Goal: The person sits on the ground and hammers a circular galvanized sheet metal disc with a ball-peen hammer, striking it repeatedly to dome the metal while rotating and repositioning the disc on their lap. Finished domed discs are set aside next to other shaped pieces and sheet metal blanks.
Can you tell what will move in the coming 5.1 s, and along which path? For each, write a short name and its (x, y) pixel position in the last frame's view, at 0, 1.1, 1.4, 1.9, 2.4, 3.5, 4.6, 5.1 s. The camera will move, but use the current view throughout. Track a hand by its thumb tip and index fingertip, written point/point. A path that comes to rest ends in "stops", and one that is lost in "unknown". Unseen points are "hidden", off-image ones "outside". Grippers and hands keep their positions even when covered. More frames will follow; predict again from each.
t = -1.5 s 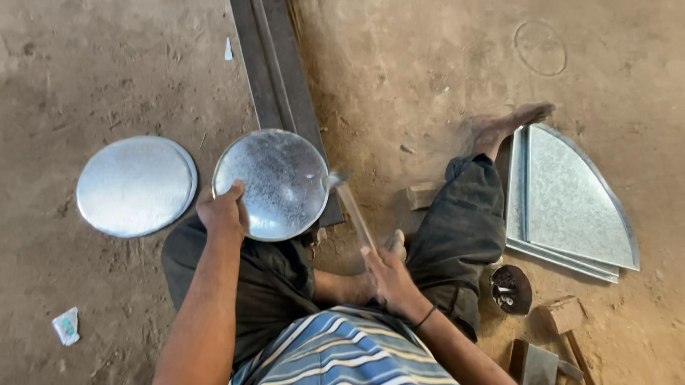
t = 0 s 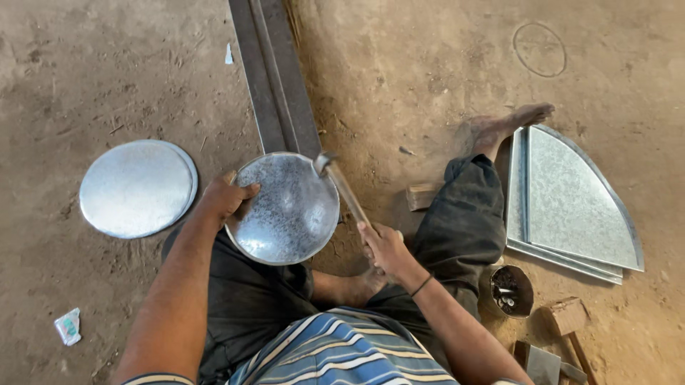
domed galvanized metal disc: (281, 209) (287, 217) (289, 218) (290, 213) (282, 226) (271, 204) (278, 202) (285, 201)
wooden-handled steel hammer: (348, 198) (375, 188) (427, 171) (347, 180) (362, 220) (366, 215) (416, 170) (347, 180)
left hand: (264, 183)/(240, 169) (290, 187)/(270, 157) (294, 189)/(267, 148) (294, 186)/(262, 148) (268, 202)/(249, 169) (270, 189)/(233, 156) (281, 187)/(250, 152) (287, 185)/(262, 152)
right hand: (370, 216)/(369, 240) (371, 223)/(369, 237) (404, 217)/(392, 235) (362, 209)/(365, 231) (378, 261)/(382, 279) (380, 255)/(379, 273) (395, 216)/(382, 222) (368, 200)/(368, 218)

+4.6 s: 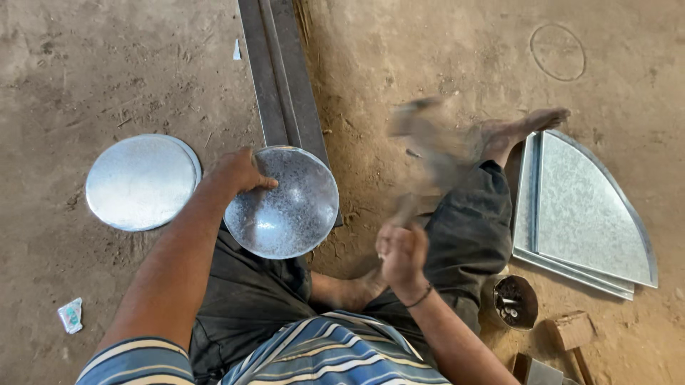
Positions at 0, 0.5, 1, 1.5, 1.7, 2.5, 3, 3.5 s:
wooden-handled steel hammer: (420, 176) (350, 183) (326, 172) (373, 179) (370, 177) (364, 234) (358, 245) (387, 200)
left hand: (284, 188)/(254, 151) (289, 186)/(266, 151) (292, 186)/(266, 154) (279, 190)/(244, 160) (277, 190)/(237, 156) (278, 190)/(245, 159) (276, 185)/(215, 168) (270, 194)/(237, 179)
right hand: (396, 223)/(383, 228) (370, 204)/(370, 222) (356, 213)/(362, 231) (379, 215)/(379, 233) (379, 223)/(378, 241) (381, 277)/(378, 290) (369, 285)/(369, 299) (379, 248)/(375, 260)

